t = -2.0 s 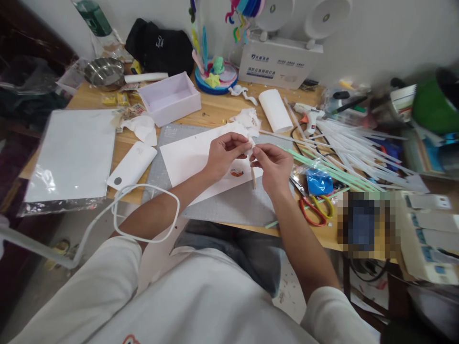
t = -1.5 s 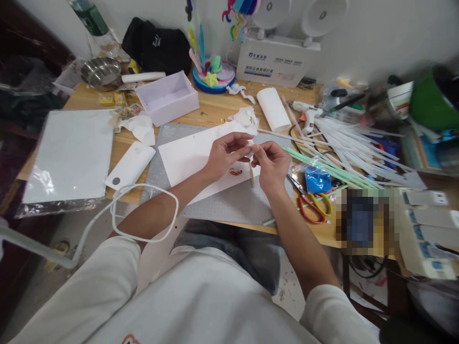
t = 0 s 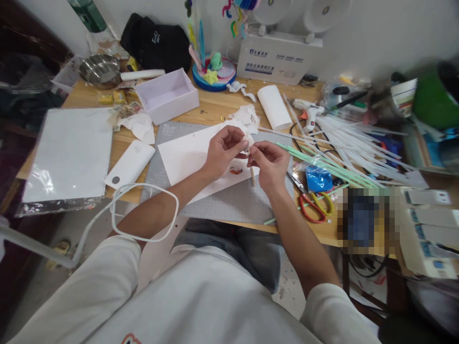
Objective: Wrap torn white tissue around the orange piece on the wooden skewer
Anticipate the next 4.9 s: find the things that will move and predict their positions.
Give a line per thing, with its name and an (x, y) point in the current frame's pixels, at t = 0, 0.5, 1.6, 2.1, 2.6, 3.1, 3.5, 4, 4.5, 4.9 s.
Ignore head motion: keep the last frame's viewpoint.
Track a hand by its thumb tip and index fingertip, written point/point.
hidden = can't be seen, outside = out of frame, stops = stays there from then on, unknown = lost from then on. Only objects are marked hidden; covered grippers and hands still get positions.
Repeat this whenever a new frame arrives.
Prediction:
wooden skewer: (252, 172) (252, 172) (252, 172) (252, 172) (252, 172) (252, 172) (252, 172) (252, 172) (252, 172) (256, 157)
small torn piece of white tissue: (248, 141) (248, 141) (248, 142) (251, 141) (249, 140) (252, 145) (255, 148) (260, 129) hidden hidden
left hand: (253, 143)/(241, 137) (252, 143)/(241, 139) (251, 143)/(240, 140) (251, 145)/(246, 145) (248, 146)/(249, 149) (243, 143)/(242, 149) (239, 139)/(238, 145) (225, 118)/(224, 133) (229, 129)/(228, 135) (224, 167)/(223, 171)
right hand: (250, 147)/(250, 150) (250, 147)/(250, 150) (248, 147)/(248, 150) (252, 145)/(251, 148) (252, 147)/(248, 149) (255, 146)/(258, 149) (260, 147)/(262, 148) (262, 127)/(262, 128) (259, 145)/(259, 151) (260, 168)/(260, 173)

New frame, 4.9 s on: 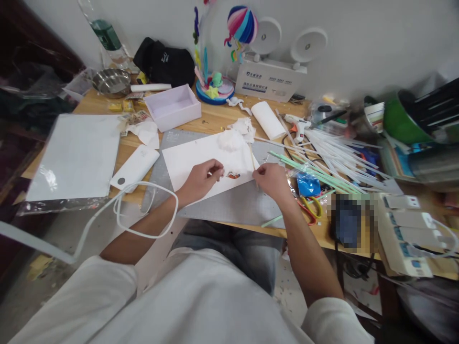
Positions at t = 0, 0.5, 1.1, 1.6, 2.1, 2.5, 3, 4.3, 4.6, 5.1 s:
wooden skewer: (253, 162) (260, 180) (266, 179) (266, 178) (266, 191) (255, 189) (247, 186) (292, 150) stops
left hand: (224, 170)/(223, 174) (225, 191)/(229, 189) (225, 183)/(234, 178) (229, 176)/(227, 178) (226, 173)/(227, 174) (227, 172)/(226, 176) (226, 172)/(226, 175) (238, 129)/(237, 128) (251, 131)/(246, 128) (238, 116)/(238, 121)
right hand: (257, 173)/(256, 178) (241, 178)/(245, 179) (246, 174)/(246, 176) (249, 172)/(249, 174) (244, 181)/(241, 183) (240, 181)/(238, 181) (238, 178)/(235, 179) (281, 144)/(266, 151) stops

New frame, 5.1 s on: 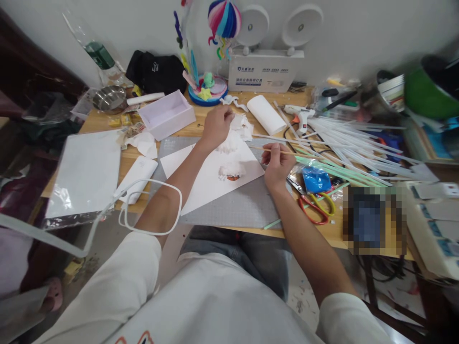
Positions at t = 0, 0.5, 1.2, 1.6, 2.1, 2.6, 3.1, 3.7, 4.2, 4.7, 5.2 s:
wooden skewer: (281, 152) (281, 153) (262, 170) (268, 168) (267, 168) (260, 167) (260, 175) (255, 175) (256, 167) (260, 170) (252, 164)
fluffy white tuft: (231, 122) (233, 168) (224, 172) stops
left hand: (232, 116)/(232, 121) (233, 166)/(231, 167) (228, 185)/(231, 185) (227, 184)/(235, 178) (226, 183)/(235, 175) (229, 179)/(232, 179) (228, 175)/(228, 175) (227, 174)/(228, 174) (225, 176)/(229, 174) stops
right hand: (277, 141)/(263, 148) (283, 142)/(267, 150) (242, 167)/(240, 176) (249, 165)/(244, 177) (249, 165)/(245, 176) (245, 164)/(242, 173) (243, 170)/(240, 179) (237, 172)/(239, 182) (262, 156)/(250, 168) (243, 166)/(240, 177) (236, 163)/(238, 176)

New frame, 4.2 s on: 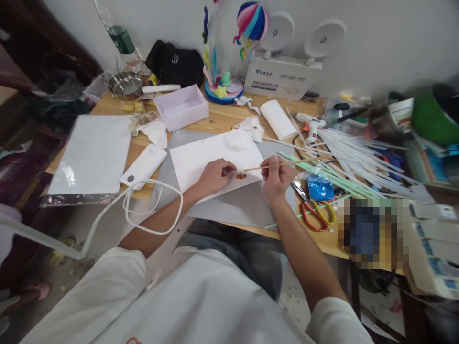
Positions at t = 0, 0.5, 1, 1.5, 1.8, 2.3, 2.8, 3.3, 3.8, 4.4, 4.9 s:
left hand: (232, 174)/(236, 172) (233, 175)/(236, 172) (232, 175)/(236, 172) (236, 173)/(236, 173) (234, 171)/(236, 173) (238, 124)/(239, 123) (237, 111)/(241, 113) (226, 121)/(231, 117) (209, 112)/(214, 111) (233, 182)/(239, 182) (230, 179)/(237, 179)
right hand: (273, 157)/(259, 168) (254, 165)/(247, 176) (247, 162)/(246, 175) (275, 154)/(261, 166) (273, 155)/(259, 167) (279, 154)/(263, 166) (278, 154)/(263, 165) (275, 155)/(261, 165) (264, 159)/(253, 172) (261, 160)/(252, 172) (260, 159)/(252, 171)

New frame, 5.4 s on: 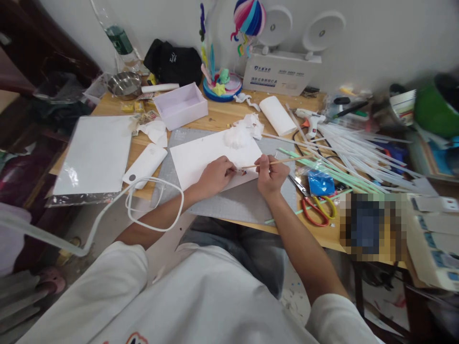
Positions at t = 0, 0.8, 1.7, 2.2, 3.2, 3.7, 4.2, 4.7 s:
wooden skewer: (268, 164) (263, 169) (244, 157) (271, 149) (269, 154) stops
left hand: (233, 173)/(235, 173) (233, 171)/(235, 173) (230, 168)/(234, 168) (243, 174)/(236, 167) (239, 170)/(235, 164) (242, 171)/(236, 163) (240, 166)/(236, 162) (236, 155)/(235, 150)
right hand: (264, 155)/(254, 166) (247, 164)/(247, 177) (232, 160)/(238, 171) (275, 134)/(263, 153) (258, 148)/(253, 162) (262, 148)/(257, 164) (262, 147)/(257, 162) (257, 150)/(252, 163)

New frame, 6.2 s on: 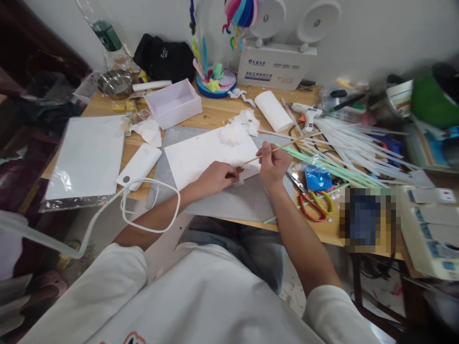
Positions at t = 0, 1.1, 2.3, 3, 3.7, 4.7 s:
wooden skewer: (277, 149) (263, 158) (281, 147) (284, 146) (269, 151) (264, 142)
left hand: (238, 180)/(241, 182) (236, 166)/(236, 169) (227, 123)/(233, 121) (219, 120)/(224, 116) (227, 167)/(228, 165) (235, 156)/(237, 155)
right hand: (266, 141)/(256, 157) (245, 155)/(251, 170) (285, 133)/(266, 150) (276, 136)/(261, 152) (265, 141)/(254, 159) (246, 149)/(246, 154)

